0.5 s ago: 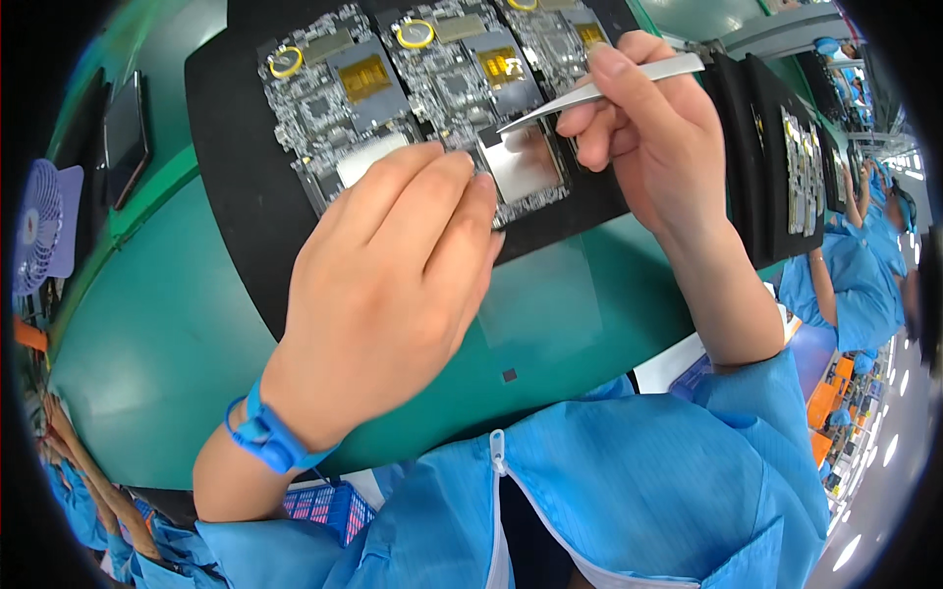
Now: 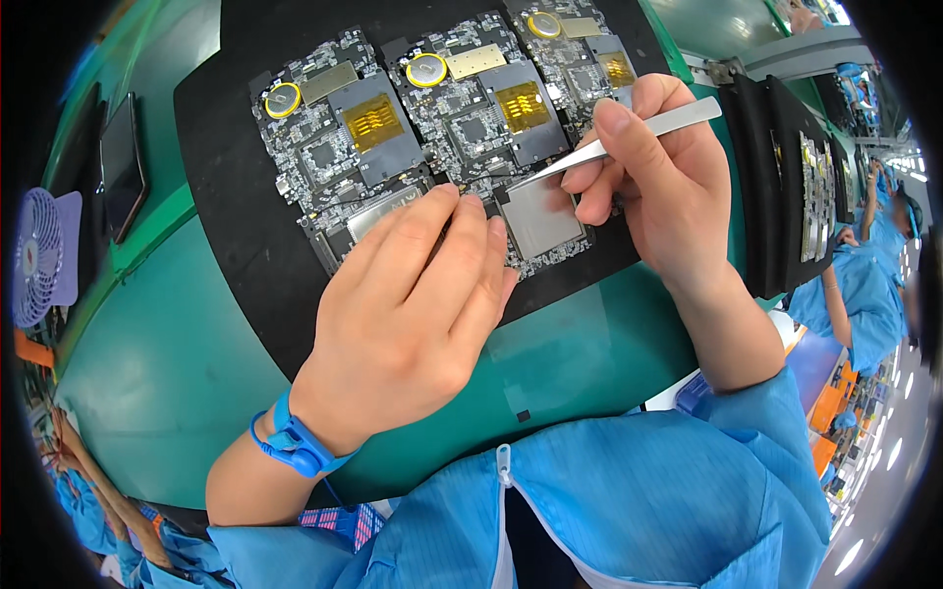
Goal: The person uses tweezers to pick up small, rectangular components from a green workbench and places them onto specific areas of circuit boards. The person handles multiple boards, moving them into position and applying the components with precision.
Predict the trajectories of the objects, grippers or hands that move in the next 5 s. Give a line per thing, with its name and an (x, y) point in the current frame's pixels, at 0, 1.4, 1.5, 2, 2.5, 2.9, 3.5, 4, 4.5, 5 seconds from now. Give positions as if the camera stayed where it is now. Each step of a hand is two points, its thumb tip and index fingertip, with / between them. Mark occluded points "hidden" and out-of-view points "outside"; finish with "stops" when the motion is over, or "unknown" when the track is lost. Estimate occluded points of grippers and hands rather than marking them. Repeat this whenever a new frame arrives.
metal tweezers: (614, 143) (617, 143) (618, 143) (630, 177) (621, 229) (632, 208) (655, 354) (606, 401) (606, 399) (557, 136)
small black rectangular component: (523, 415) (523, 415) (523, 415) (523, 415) (523, 415) (523, 415) (523, 415) (522, 419) (521, 419) (405, 211)
left hand: (472, 277)/(489, 231) (468, 278)/(488, 233) (468, 278)/(488, 233) (484, 276)/(492, 238) (481, 275)/(485, 241) (479, 277)/(485, 246) (490, 436)/(506, 421) (486, 438)/(500, 423) (480, 439)/(490, 426) (402, 319)/(400, 278)
right hand: (615, 109)/(625, 117) (603, 115)/(618, 116) (603, 114)/(618, 115) (610, 156)/(645, 149) (576, 206)/(625, 200) (576, 194)/(617, 180) (658, 334)/(677, 318) (585, 403)/(612, 385) (588, 397)/(618, 380) (567, 102)/(574, 119)

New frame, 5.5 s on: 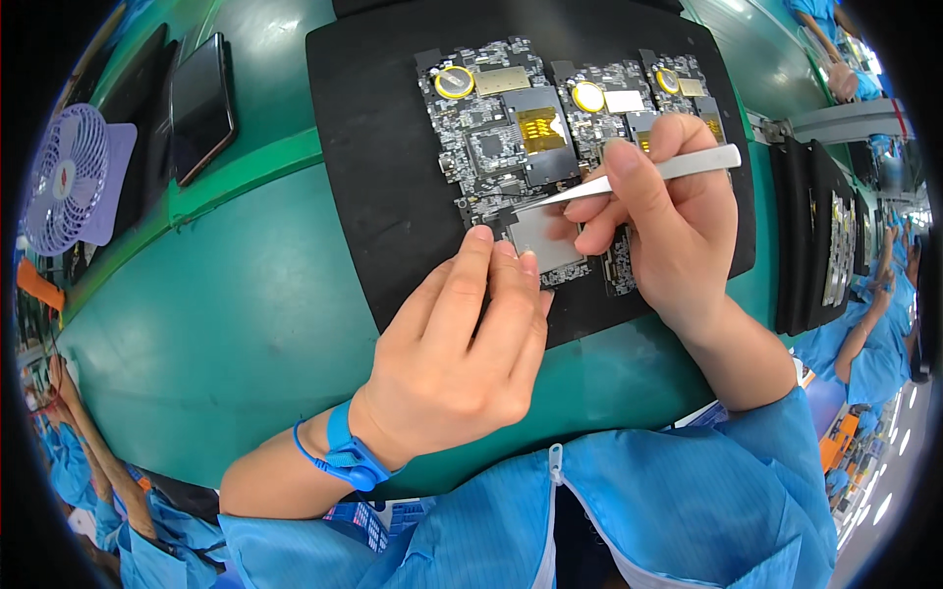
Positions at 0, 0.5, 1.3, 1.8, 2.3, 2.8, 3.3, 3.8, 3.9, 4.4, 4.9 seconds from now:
metal tweezers: (626, 178) (626, 179) (631, 192) (638, 229) (627, 236) (629, 239) (777, 285) (778, 222) (778, 215) (776, 189) (879, 319)
black foam tray with three circuit boards: (567, 165) (567, 165) (567, 165) (567, 165) (567, 165) (567, 165) (567, 165) (564, 157) (550, 154) (617, 166) (838, 237)
left hand: (516, 291)/(521, 264) (518, 290)/(521, 264) (517, 292)/(519, 270) (508, 298)/(518, 259) (520, 293)/(522, 258) (517, 293)/(524, 258) (512, 293)/(522, 265) (375, 295)/(329, 235) (366, 303)/(323, 247) (405, 339)/(389, 241) (844, 316)/(829, 255)
right hand: (622, 154)/(642, 150) (619, 156)/(643, 152) (613, 172)/(643, 170) (620, 208)/(661, 209) (592, 226)/(633, 236) (592, 226)/(637, 228) (801, 255)/(810, 244) outside (818, 480)/(811, 468) (751, 225)/(757, 189) (862, 311)/(870, 294)

